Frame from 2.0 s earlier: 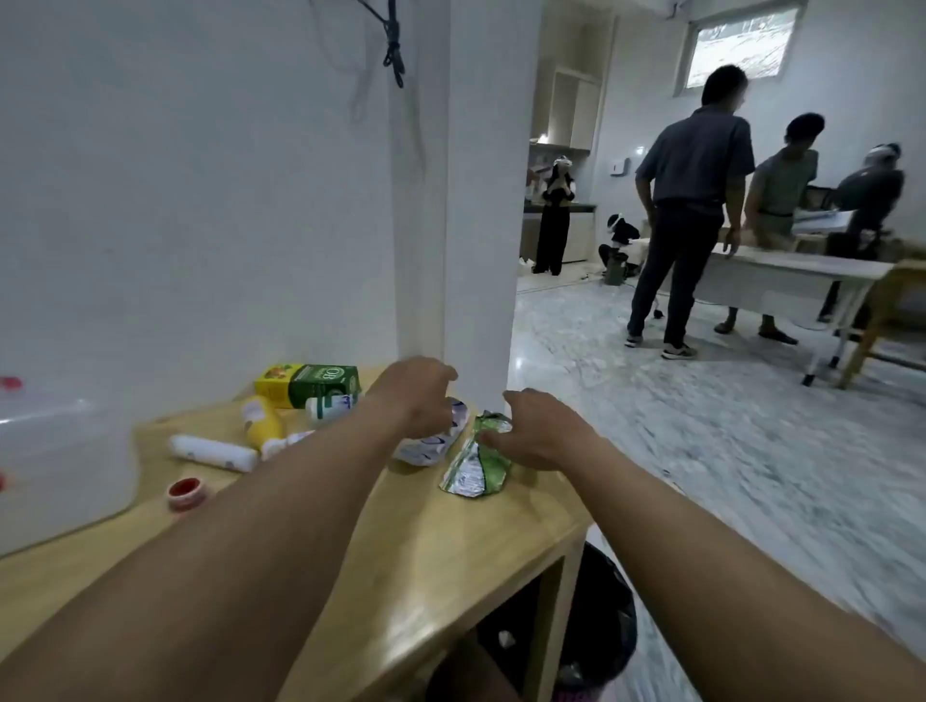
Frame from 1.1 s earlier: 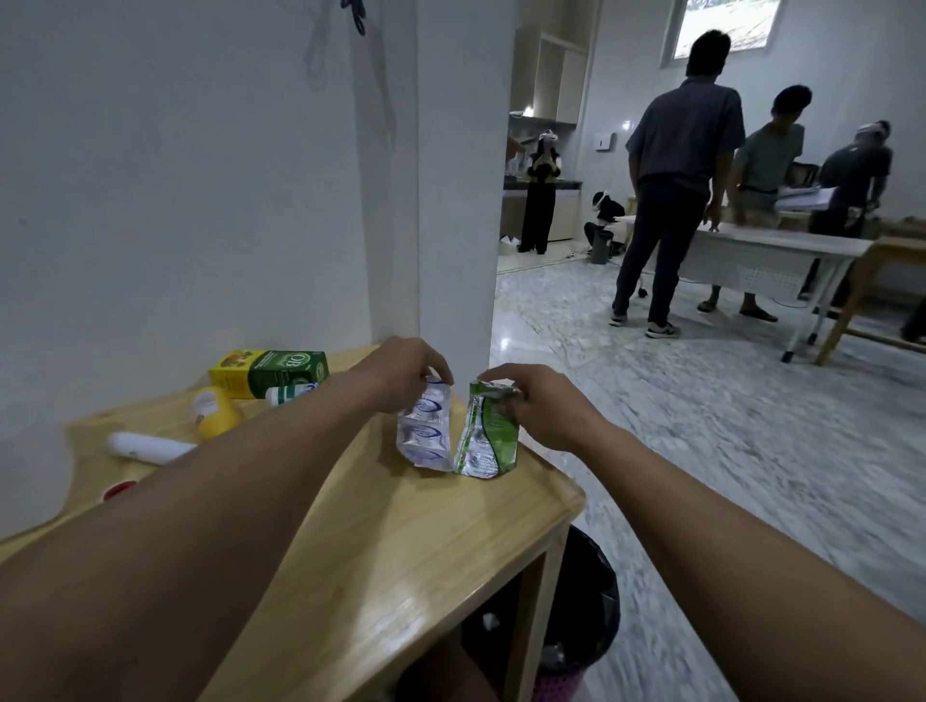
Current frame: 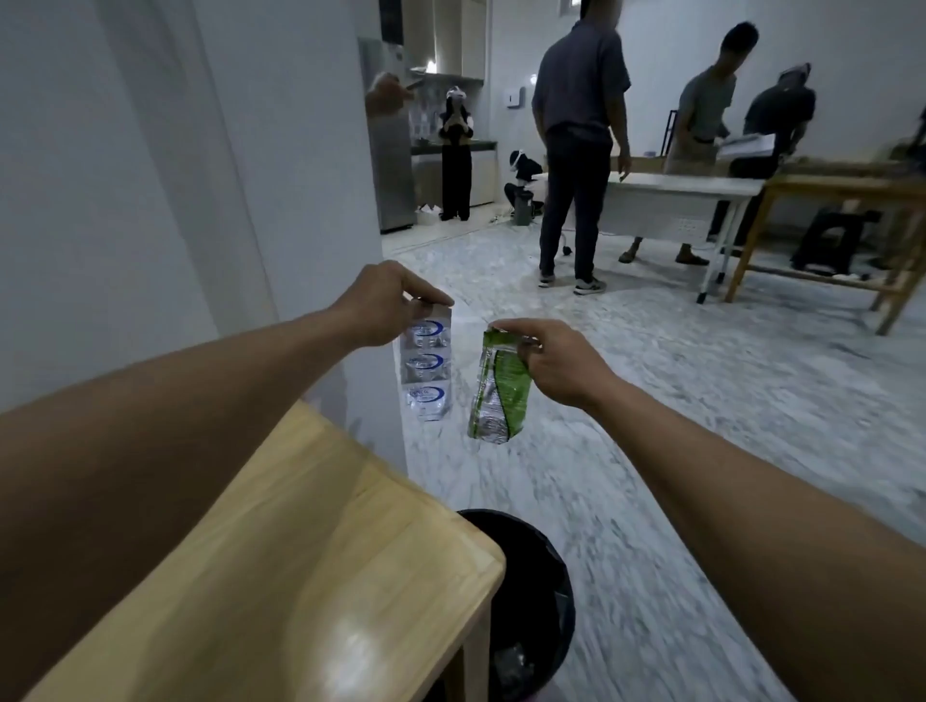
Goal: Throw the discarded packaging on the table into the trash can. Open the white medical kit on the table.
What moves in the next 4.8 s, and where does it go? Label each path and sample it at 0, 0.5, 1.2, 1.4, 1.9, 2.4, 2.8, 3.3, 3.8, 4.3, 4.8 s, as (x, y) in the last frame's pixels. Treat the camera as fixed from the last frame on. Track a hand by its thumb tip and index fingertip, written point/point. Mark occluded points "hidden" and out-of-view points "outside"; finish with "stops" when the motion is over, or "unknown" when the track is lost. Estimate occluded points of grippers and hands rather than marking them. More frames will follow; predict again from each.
silver and blue wrapper: (427, 363) (463, 440) hidden hidden hidden hidden hidden hidden hidden hidden hidden
green foil pouch: (501, 386) (509, 480) hidden hidden hidden hidden hidden hidden hidden hidden hidden
left hand: (430, 306)/(447, 300) (473, 398)/(485, 396) (483, 414)/(480, 396) (439, 379)/(429, 350) outside unknown
right hand: (530, 344)/(493, 326) (542, 453)/(507, 433) (530, 443)/(523, 421) (493, 391)/(504, 366) (162, 314)/(225, 263) unknown

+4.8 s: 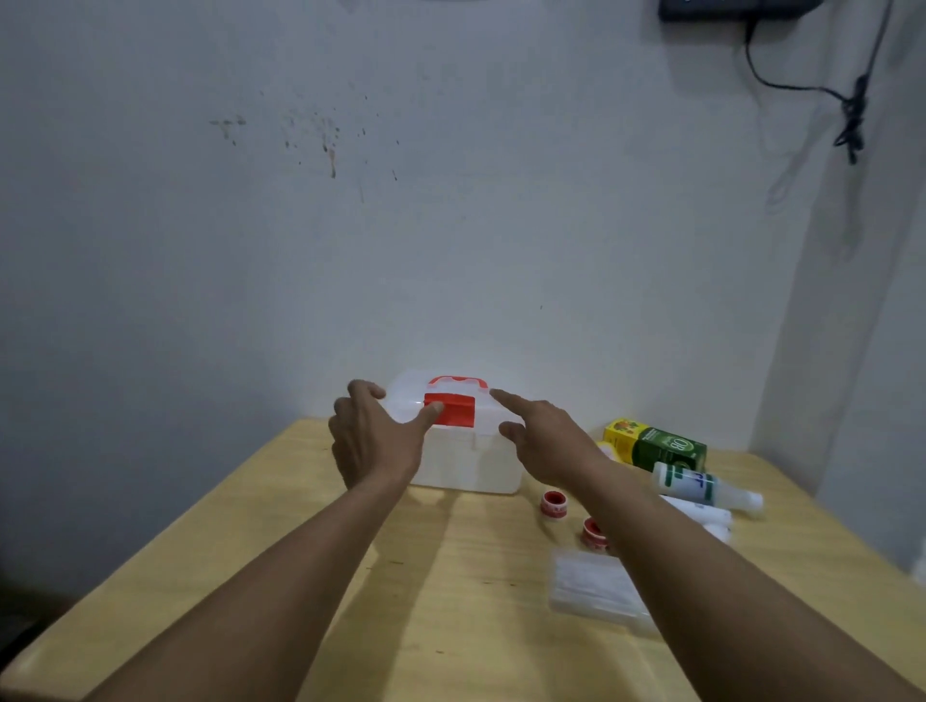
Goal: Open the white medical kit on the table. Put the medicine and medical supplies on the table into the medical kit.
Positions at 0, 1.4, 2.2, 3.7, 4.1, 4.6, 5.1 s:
green and yellow carton: (655, 446) (655, 446) (655, 446) (522, 403) (485, 430) (472, 442) hidden
left hand: (437, 401)/(384, 396) (406, 362)/(409, 347) (453, 416)/(440, 387) (412, 415)/(414, 401) (409, 417)/(415, 402) (414, 411)/(415, 396) (431, 432)/(421, 404)
right hand: (506, 423)/(494, 384) (514, 400)/(533, 354) (603, 394)/(608, 370) (537, 379)/(542, 367) (489, 421)/(494, 406) (500, 407)/(496, 415) (558, 491)/(560, 471)

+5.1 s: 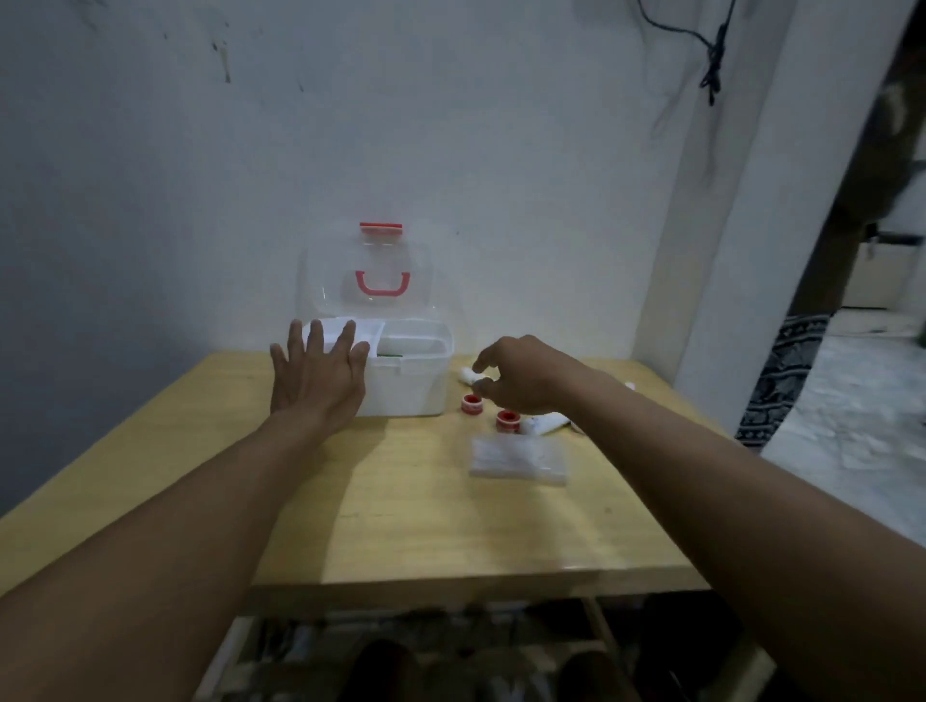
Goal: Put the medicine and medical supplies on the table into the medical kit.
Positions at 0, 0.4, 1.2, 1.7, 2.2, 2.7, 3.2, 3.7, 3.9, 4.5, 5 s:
clear pack of cotton swabs: (518, 457) (487, 456) (470, 331) (416, 342) (406, 351) (396, 352) hidden hidden hidden hidden hidden
small yellow bottle: (520, 379) (520, 379) (520, 379) (520, 379) (520, 379) (520, 379) (520, 379) (512, 371) (510, 358) (448, 280) (421, 341)
left hand: (357, 345)/(346, 322) (358, 346)/(349, 328) (339, 331)/(333, 315) (334, 340)/(338, 326) (334, 340)/(342, 331) (334, 339)/(341, 330) (366, 339)/(368, 333) stops
right hand: (474, 382)/(476, 369) (502, 458)/(483, 438) (482, 355)/(484, 317) (421, 344)/(437, 313) (421, 330)/(423, 327) (406, 331)/(403, 335) (495, 309)/(488, 316) (505, 376)/(525, 365) (506, 351)/(526, 344) (463, 242)/(463, 238) (425, 322)/(419, 308)

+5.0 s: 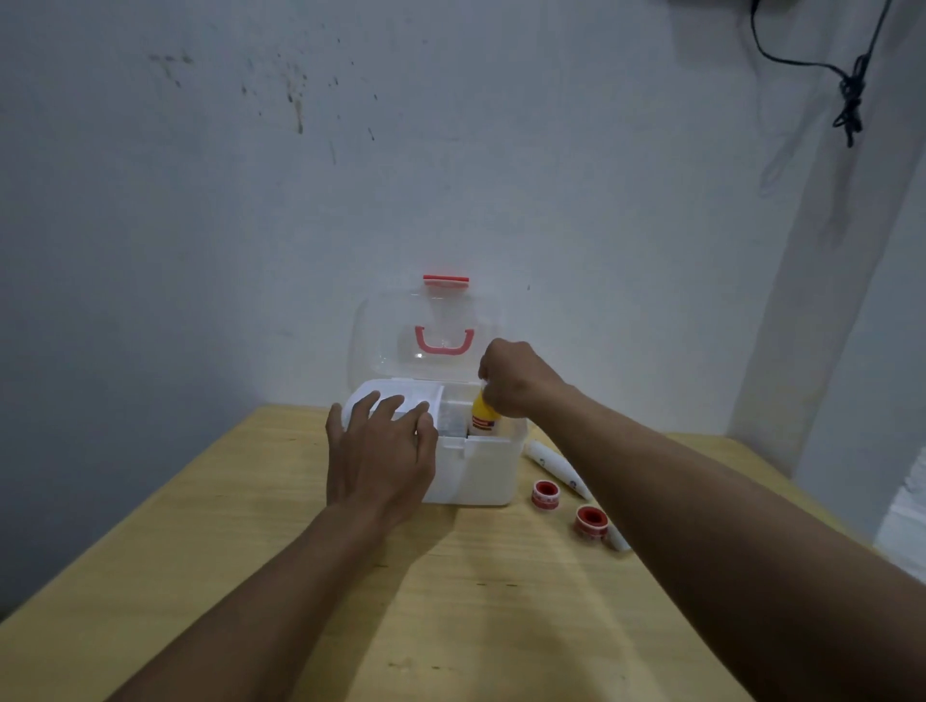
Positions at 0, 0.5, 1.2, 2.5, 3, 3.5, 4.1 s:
white bottle with green label: hidden hidden (692, 475) (493, 416) stops
pair of white gauze rolls: (651, 522) (651, 522) (651, 522) (651, 522) (651, 522) (651, 524) (648, 495)
left hand: (420, 416)/(424, 409) (435, 412)/(429, 401) (444, 422)/(437, 402) (409, 415)/(413, 407) stops
right hand: (490, 390)/(484, 373) (543, 378)/(528, 362) (728, 487)/(723, 471) (489, 402)/(485, 377) (546, 386)/(537, 379) (659, 530)/(640, 482) (645, 511)/(642, 481)

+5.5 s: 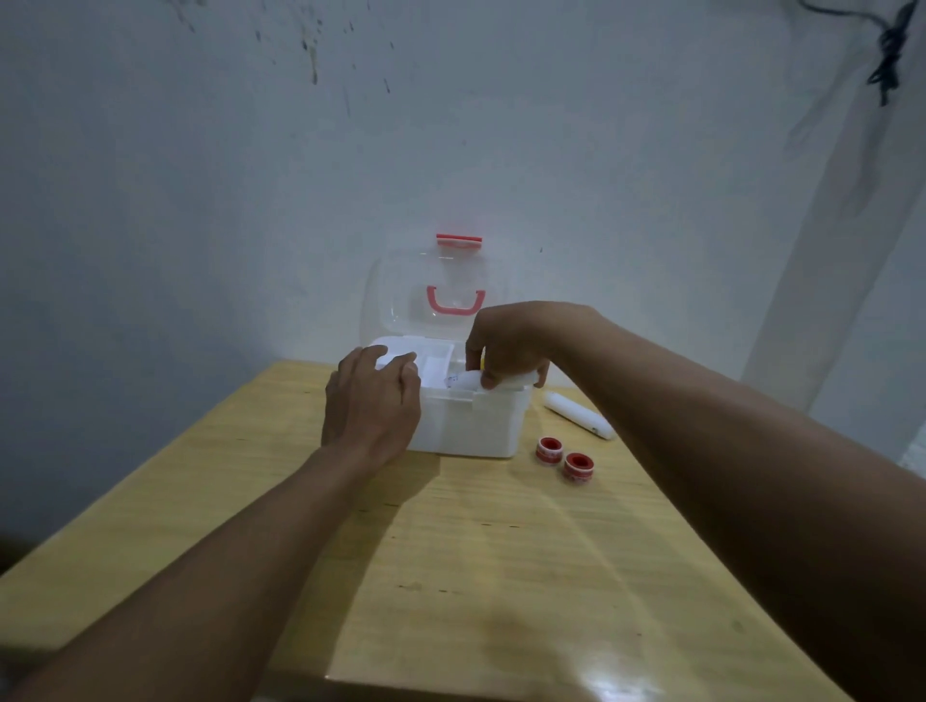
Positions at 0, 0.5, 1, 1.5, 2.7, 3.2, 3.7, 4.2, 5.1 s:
long white gauze roll: (579, 415) (579, 415) (579, 415) (579, 415) (573, 411) (567, 342) (473, 377) hidden hidden
short white gauze roll: (694, 485) (694, 485) (694, 485) (694, 485) (585, 438) (593, 355) hidden hidden hidden
right hand: (489, 382)/(476, 365) (502, 380)/(492, 368) (494, 378)/(504, 383) (576, 348)/(558, 359) (579, 436)/(593, 429) (587, 361)/(590, 346) (489, 384)/(483, 361) (466, 374)/(462, 377) (562, 477)/(556, 447)

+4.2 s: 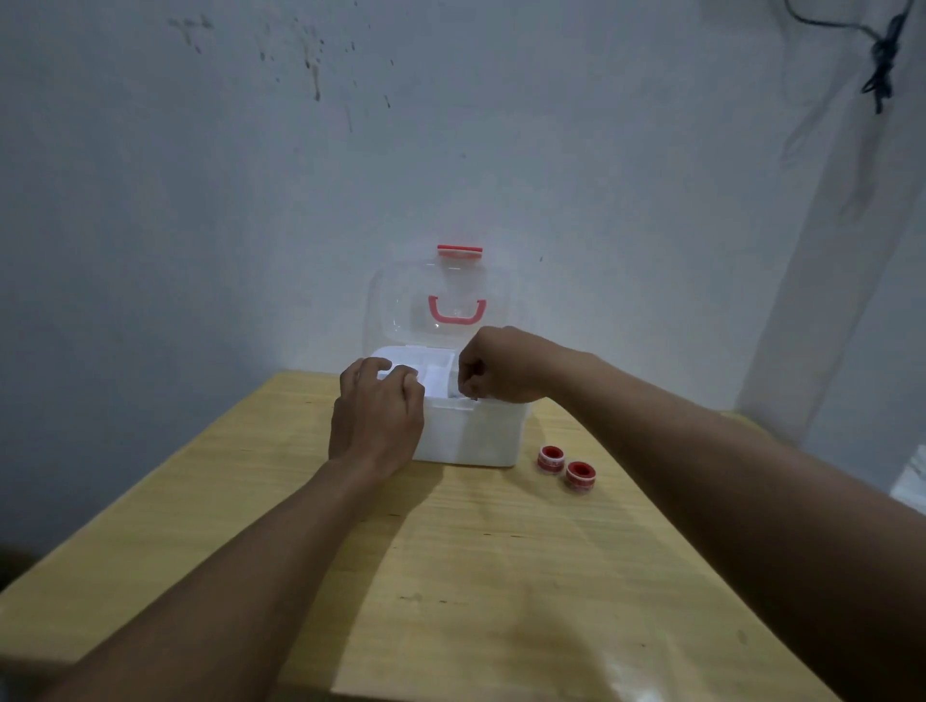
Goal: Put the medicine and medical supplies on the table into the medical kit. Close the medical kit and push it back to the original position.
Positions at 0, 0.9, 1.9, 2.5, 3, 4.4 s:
small red tape roll: (551, 457) (551, 457) (448, 327) (392, 359) (385, 366) (385, 366)
larger red tape roll: (580, 475) hidden (473, 338) (412, 361) (407, 358) (404, 359)
left hand: (402, 375)/(410, 376) (396, 373)/(397, 357) (408, 387)/(399, 361) (407, 386)/(395, 364) (408, 386)/(397, 361) (384, 318)/(397, 321)
right hand: (466, 384)/(463, 386) (564, 486)/(557, 455) (442, 334)/(442, 324) (403, 354)/(383, 342) (413, 352)/(411, 350) (498, 355)/(509, 328)

